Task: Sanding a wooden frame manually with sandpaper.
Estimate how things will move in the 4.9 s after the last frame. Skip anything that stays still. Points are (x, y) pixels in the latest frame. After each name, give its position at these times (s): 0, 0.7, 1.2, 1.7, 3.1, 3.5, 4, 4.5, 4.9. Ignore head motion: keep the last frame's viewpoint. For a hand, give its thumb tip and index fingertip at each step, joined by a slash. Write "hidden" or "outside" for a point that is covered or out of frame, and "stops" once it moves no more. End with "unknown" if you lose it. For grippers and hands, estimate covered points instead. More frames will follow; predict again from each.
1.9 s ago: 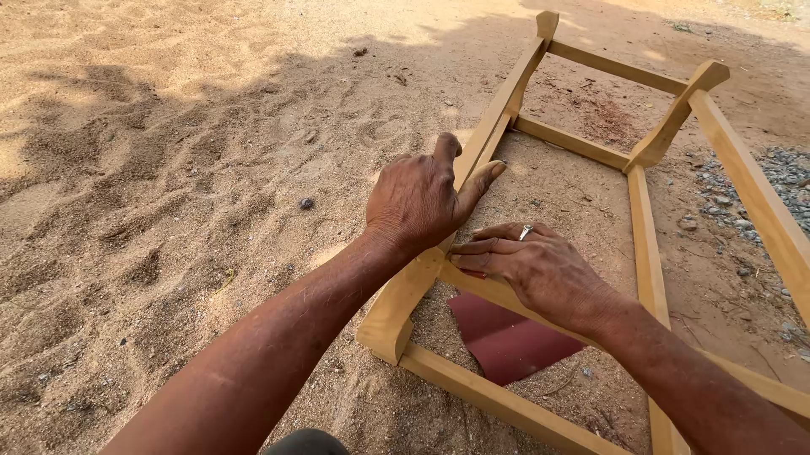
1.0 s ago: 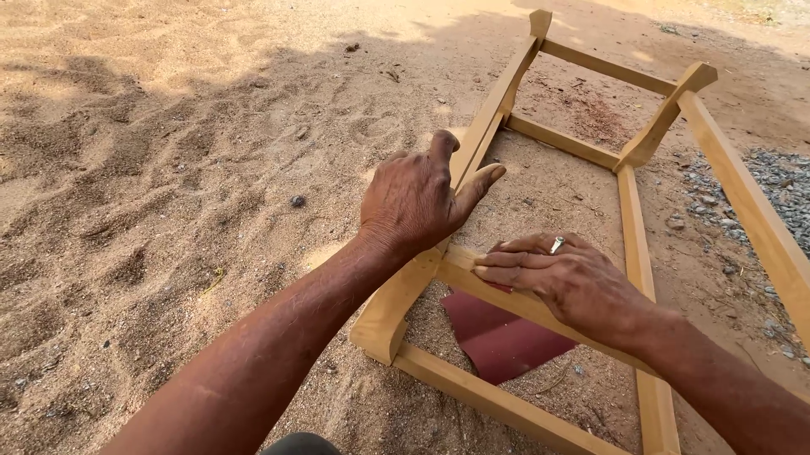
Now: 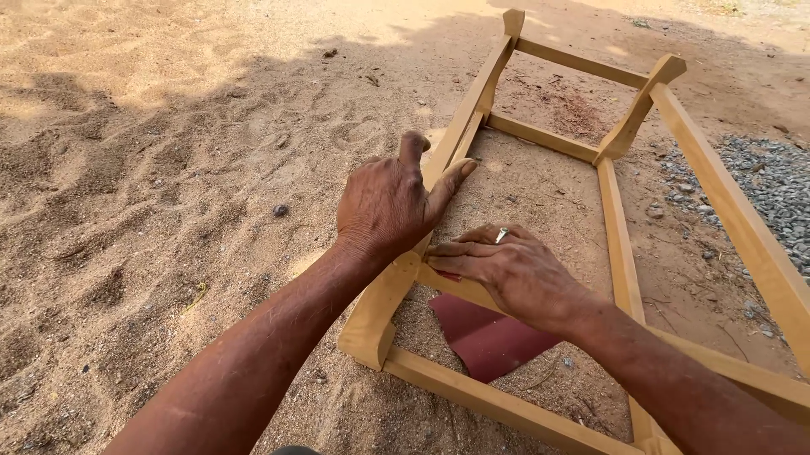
small folded piece of red sandpaper: (451, 270) hidden hidden hidden hidden hidden hidden (561, 332) (516, 307)
left hand: (465, 174)/(416, 147) (468, 170)/(417, 146) (459, 175)/(413, 147) (450, 168)/(408, 144) (435, 165)/(398, 144) (430, 164)/(394, 143) (434, 168)/(396, 147) (427, 169)/(395, 149) (428, 171)/(397, 150)
right hand: (462, 267)/(435, 264) (505, 295)/(472, 280) (472, 283)/(438, 252) (440, 297)/(439, 256) (439, 291)/(435, 251) (434, 291)/(428, 248) (433, 299)/(427, 254) (549, 355)/(544, 310) (519, 337)/(500, 294)

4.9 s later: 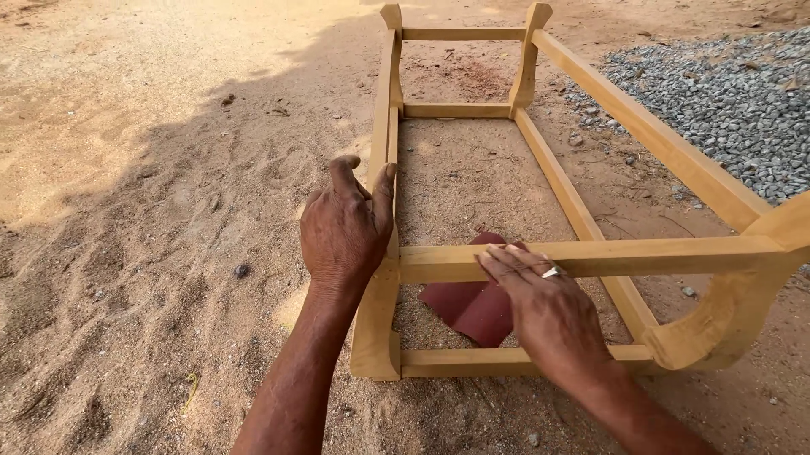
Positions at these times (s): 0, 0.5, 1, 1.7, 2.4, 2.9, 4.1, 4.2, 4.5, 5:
small folded piece of red sandpaper: (509, 259) (529, 272) (527, 257) (497, 247) (437, 261) (427, 253) (449, 247) (421, 249) (424, 251) (428, 254)
right hand: (522, 284)/(491, 254) (535, 291)/(503, 266) (525, 270)/(512, 247) (495, 266)/(476, 243) (428, 296)/(406, 262) (438, 277)/(411, 253) (428, 266)/(423, 243) (426, 272)/(416, 245) (443, 268)/(441, 245) (413, 275)/(407, 251)

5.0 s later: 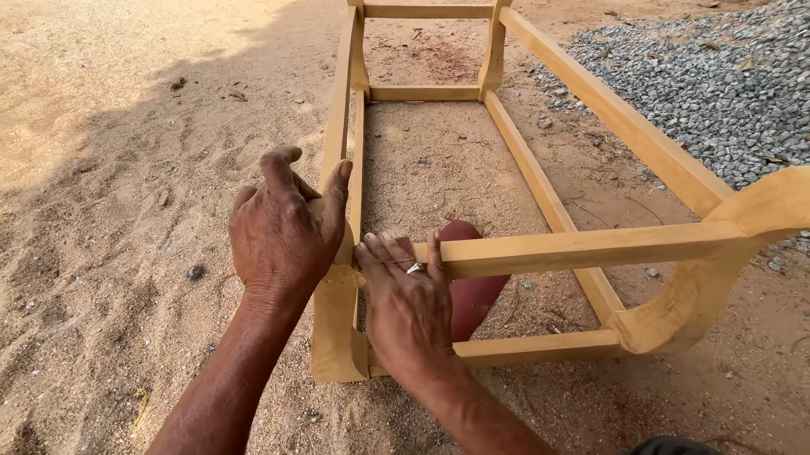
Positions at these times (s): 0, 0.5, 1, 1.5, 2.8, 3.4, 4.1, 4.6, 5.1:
small folded piece of red sandpaper: (392, 252) (391, 257) (454, 255) (519, 253) (473, 244) (509, 244) (491, 213) (502, 221) (539, 205)
left hand: (342, 174)/(296, 159) (338, 169)/(289, 153) (337, 174)/(289, 157) (339, 165)/(289, 151) (345, 170)/(297, 155) (343, 180)/(304, 173) (346, 187)/(310, 186) (345, 191)/(309, 182) (516, 297)/(442, 243)
right hand: (377, 275)/(371, 249) (393, 284)/(382, 256) (446, 280)/(431, 254) (496, 273)/(481, 246) (471, 266)/(462, 237) (510, 262)/(496, 251) (504, 234)/(477, 207) (502, 247)/(480, 220) (562, 204)/(560, 199)

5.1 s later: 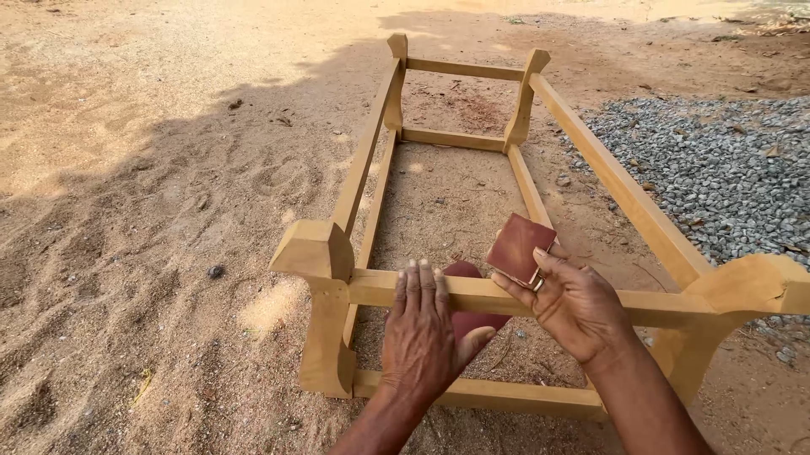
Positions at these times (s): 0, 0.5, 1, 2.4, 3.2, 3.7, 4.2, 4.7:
small folded piece of red sandpaper: (520, 249) (539, 214) (489, 246) (498, 241) (522, 228) (606, 259) (630, 305) (426, 289)
left hand: (492, 331)/(432, 272) (509, 301)/(459, 253) (453, 362)/(380, 333) (409, 324)/(360, 266) (427, 329)/(381, 307) (445, 287)/(421, 249) (507, 345)/(495, 276) (381, 223)/(341, 210)
right hand: (540, 250)/(540, 246) (558, 209)/(542, 195) (491, 244)/(491, 236) (502, 247)/(500, 237) (528, 226)/(518, 221) (616, 250)/(609, 239) (646, 299)/(640, 282) (408, 306)/(409, 281)

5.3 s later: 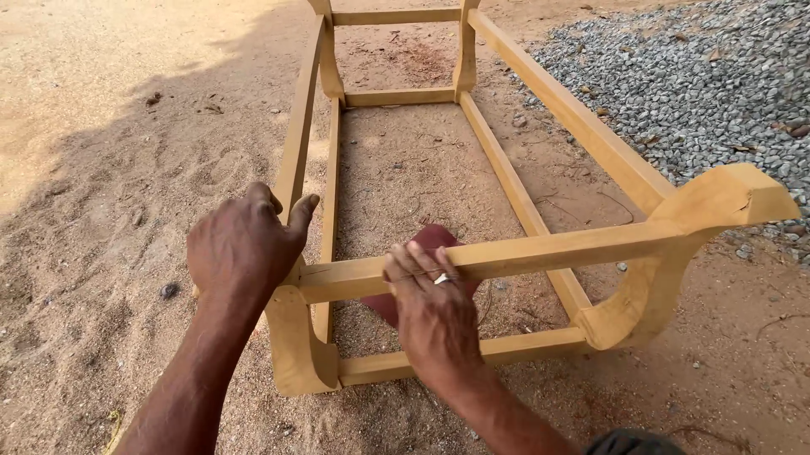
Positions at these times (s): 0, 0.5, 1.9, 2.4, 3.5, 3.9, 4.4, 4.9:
small folded piece of red sandpaper: (408, 265) (377, 276) (477, 257) hidden (437, 250) (423, 253) (404, 256) (393, 257)
left hand: (311, 208)/(265, 226) (309, 205)/(267, 221) (290, 202)/(257, 209) (289, 205)/(251, 211) (288, 199)/(252, 209) (291, 199)/(250, 212) (282, 201)/(244, 211) (279, 206)/(244, 215)
right hand: (396, 283)/(393, 258) (386, 287)/(375, 269) (476, 270)/(459, 252) (568, 259)/(561, 239) (422, 258)/(415, 240) (460, 261)/(457, 244) (410, 264)/(405, 248) (391, 274)/(385, 250)

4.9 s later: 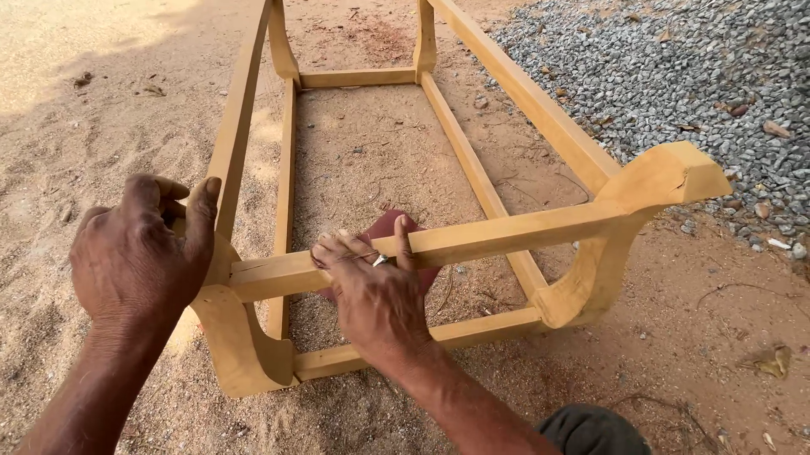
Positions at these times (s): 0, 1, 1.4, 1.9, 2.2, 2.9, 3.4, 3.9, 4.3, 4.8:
small folded piece of red sandpaper: (337, 255) (481, 238) (493, 234) (508, 230) (347, 256) hidden hidden (392, 263) (401, 260) (360, 246)
left hand: (207, 202)/(167, 212) (208, 196)/(172, 213) (203, 194)/(167, 207) (201, 196)/(164, 209) (198, 193)/(161, 211) (191, 189)/(148, 204) (199, 193)/(153, 207) (197, 195)/(146, 206) (199, 198)/(145, 199) (206, 191)/(151, 199)
right hand: (334, 274)/(328, 248) (484, 255)/(470, 235) (439, 259)/(422, 241) (479, 245)/(469, 222) (346, 272)/(330, 257) (463, 257)/(453, 235) (405, 267)/(394, 249) (397, 276)/(386, 255) (391, 276)/(385, 259) (354, 263)/(351, 242)

